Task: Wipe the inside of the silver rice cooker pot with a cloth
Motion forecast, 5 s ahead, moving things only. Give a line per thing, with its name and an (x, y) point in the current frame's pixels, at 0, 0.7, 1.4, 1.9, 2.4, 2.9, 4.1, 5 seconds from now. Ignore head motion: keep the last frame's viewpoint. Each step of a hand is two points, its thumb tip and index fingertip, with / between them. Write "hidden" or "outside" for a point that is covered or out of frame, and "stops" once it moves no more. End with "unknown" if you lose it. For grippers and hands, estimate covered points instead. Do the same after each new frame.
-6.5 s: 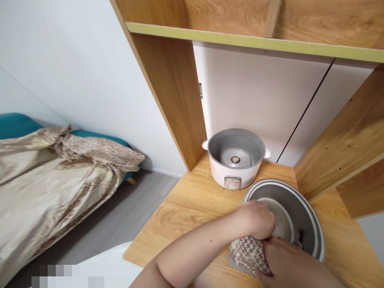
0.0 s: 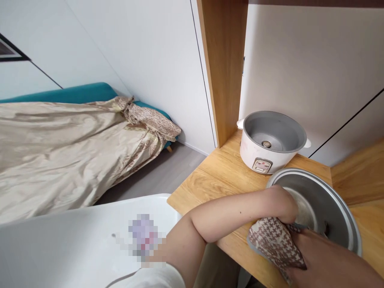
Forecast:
silver inner pot: (312, 218) (306, 212) stops
left hand: (291, 218)/(288, 219) (296, 218)/(283, 211) (297, 218)/(284, 210) (297, 218)/(284, 210) (298, 219)/(284, 209) (297, 218)/(283, 210) (299, 216)/(284, 208) (300, 224)/(286, 212)

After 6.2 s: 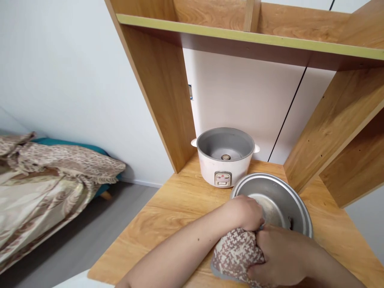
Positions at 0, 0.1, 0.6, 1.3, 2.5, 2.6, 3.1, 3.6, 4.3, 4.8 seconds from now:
right hand: (253, 272)/(256, 268) (254, 274)/(256, 268) (253, 270)/(255, 270) (252, 271)/(253, 265) (252, 267)/(255, 267) (252, 268)/(257, 264) (252, 270)/(254, 267) (253, 266)/(260, 257) (247, 271)/(262, 259) (264, 287)/(272, 269)

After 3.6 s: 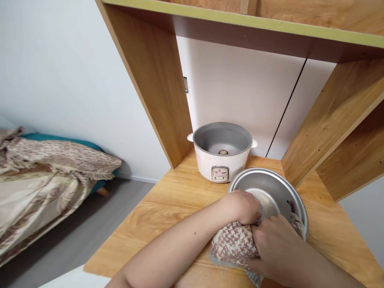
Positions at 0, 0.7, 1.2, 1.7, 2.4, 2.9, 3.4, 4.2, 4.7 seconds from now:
right hand: (249, 258)/(256, 249) (243, 263)/(258, 251) (260, 277)/(267, 260) unknown

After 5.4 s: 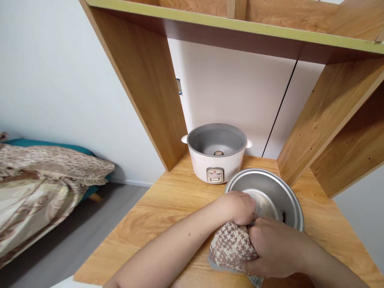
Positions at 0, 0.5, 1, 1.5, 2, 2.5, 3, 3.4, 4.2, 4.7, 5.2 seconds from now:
right hand: (245, 269)/(252, 259) (242, 254)/(249, 249) (253, 276)/(260, 257) (254, 272)/(257, 259) (255, 285)/(263, 260) (255, 271)/(264, 252) (252, 278)/(257, 259) (252, 270)/(261, 253) (253, 270)/(261, 252) (252, 276)/(258, 254) (253, 281)/(254, 255)

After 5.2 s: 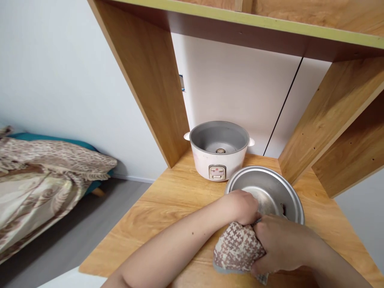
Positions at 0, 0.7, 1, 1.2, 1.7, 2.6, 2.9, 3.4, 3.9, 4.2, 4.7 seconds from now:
right hand: (255, 277)/(256, 252) (253, 272)/(257, 253) (253, 275)/(252, 251) (252, 275)/(252, 250) (252, 274)/(250, 250) (251, 270)/(252, 254) (250, 267)/(250, 253) stops

